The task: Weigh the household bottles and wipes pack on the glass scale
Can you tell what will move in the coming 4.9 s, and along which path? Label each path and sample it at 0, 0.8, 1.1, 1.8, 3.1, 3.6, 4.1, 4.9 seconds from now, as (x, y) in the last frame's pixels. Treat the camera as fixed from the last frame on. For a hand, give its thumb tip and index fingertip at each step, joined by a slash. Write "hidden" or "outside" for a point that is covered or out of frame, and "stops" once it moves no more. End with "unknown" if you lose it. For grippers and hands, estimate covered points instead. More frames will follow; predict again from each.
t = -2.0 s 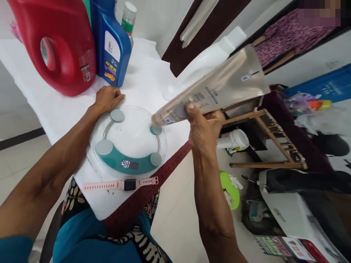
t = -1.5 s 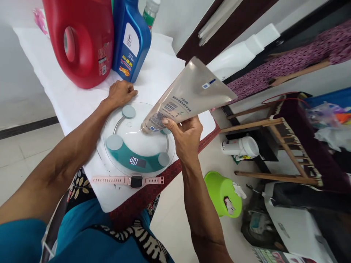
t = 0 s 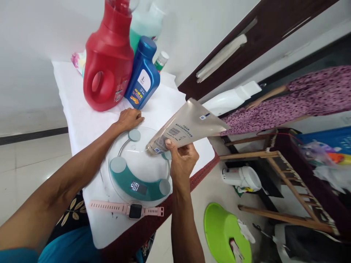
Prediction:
beige squeeze tube: (182, 128) (168, 78) (171, 80) stops
white detergent jug: (228, 101) (228, 101) (231, 98) (225, 113) (204, 145) (204, 145) (204, 145) (214, 105)
left hand: (142, 119)/(138, 122) (144, 116)/(137, 121) (149, 116)/(142, 123) (149, 123)/(142, 126) stops
right hand: (168, 136)/(173, 135) (159, 87)/(165, 89) (209, 96)/(215, 102) (236, 115)/(221, 126) (222, 181)/(200, 181) (194, 176)/(186, 184) (229, 202)/(205, 184) (237, 107)/(216, 121)

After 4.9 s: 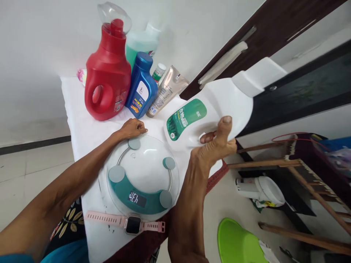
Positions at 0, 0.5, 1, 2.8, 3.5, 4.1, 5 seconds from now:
white detergent jug: (211, 113) (188, 99) (195, 87) stops
blue bottle: (141, 88) (141, 88) (141, 88) hidden (182, 150) (181, 150) (254, 143)
right hand: (234, 115)/(215, 129) (204, 95)/(192, 107) (204, 111)/(199, 118) (187, 157)/(195, 152) (193, 164)/(186, 162) (197, 185)/(188, 194) (199, 185)/(192, 193)

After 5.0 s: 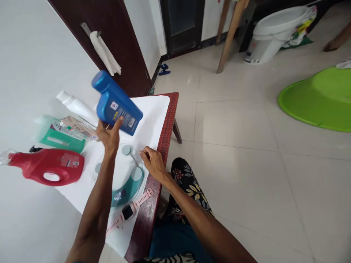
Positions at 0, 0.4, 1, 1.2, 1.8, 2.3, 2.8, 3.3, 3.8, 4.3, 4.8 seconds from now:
blue bottle: (117, 106) (140, 97) stops
red detergent jug: (49, 167) (49, 167) (49, 167) (49, 167) (43, 179) (35, 190) (83, 160) (86, 160) (86, 160) (83, 162) (97, 113)
left hand: (122, 116)/(112, 115) (144, 104)/(136, 106) (86, 151)/(70, 147) (41, 175)/(19, 187) (39, 180)/(47, 191) (12, 214)/(34, 223) (71, 178)/(77, 193) (65, 187)/(76, 196) (63, 191)/(77, 194) (64, 178)/(72, 193) (74, 114)/(91, 126)

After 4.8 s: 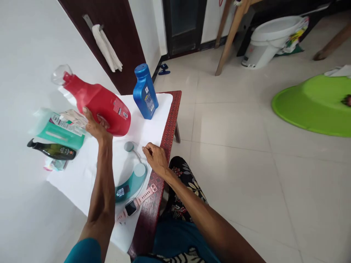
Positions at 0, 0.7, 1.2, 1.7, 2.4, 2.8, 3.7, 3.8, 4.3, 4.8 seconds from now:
white detergent jug: (68, 95) (68, 95) (83, 106) (81, 122) (77, 157) (77, 157) (85, 148) (85, 148) (81, 155) (69, 129)
red detergent jug: (101, 107) (116, 100) (125, 96) stops

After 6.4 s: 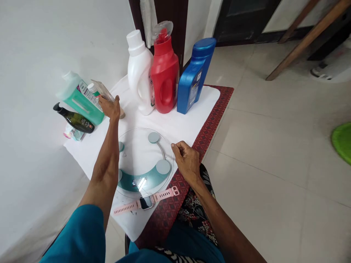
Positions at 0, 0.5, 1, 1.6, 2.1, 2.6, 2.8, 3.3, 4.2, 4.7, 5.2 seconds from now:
beige squeeze tube: (106, 96) (99, 109) (123, 136) (124, 139) (124, 139) (128, 139) (131, 135) (164, 105) (165, 102) stops
small clear bottle with white cap: (95, 92) (95, 92) (95, 92) (95, 92) (95, 92) (95, 92) (95, 92) (95, 92) (95, 92) (104, 102) (100, 114)
left hand: (118, 98)/(106, 96) (114, 105)/(106, 108) (142, 147)/(127, 137) (95, 137)/(103, 143) (107, 142)/(108, 145) (109, 144)/(110, 145) (110, 144)/(110, 146) (112, 145)/(111, 146) (110, 138)/(108, 137) (114, 102)/(102, 101) (110, 118)/(98, 116)
right hand: (172, 144)/(177, 155) (173, 144)/(177, 153) (171, 145)/(176, 154) (170, 147)/(175, 156) (143, 160)/(155, 141) (122, 162)/(132, 143) (125, 155)/(136, 143) (158, 118)/(170, 109) (169, 141)/(177, 140) (171, 140)/(176, 140) (172, 139)/(176, 140)

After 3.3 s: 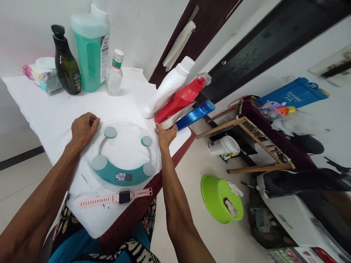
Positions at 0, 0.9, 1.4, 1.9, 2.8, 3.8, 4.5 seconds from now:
small clear bottle with white cap: (115, 75) (115, 75) (115, 71) (117, 83) (135, 136) (134, 140) (152, 108)
left hand: (98, 121)/(96, 122) (105, 114)/(99, 111) (124, 80)/(112, 67) (124, 96)/(114, 84) (104, 123)/(104, 125) (141, 157)/(132, 135) (160, 128)/(151, 115)
right hand: (157, 124)/(169, 123) (163, 148)/(164, 149) (164, 148)/(164, 149) (165, 148)/(164, 149) (164, 148)/(164, 149) (165, 148)/(164, 149) (167, 147)/(164, 149)

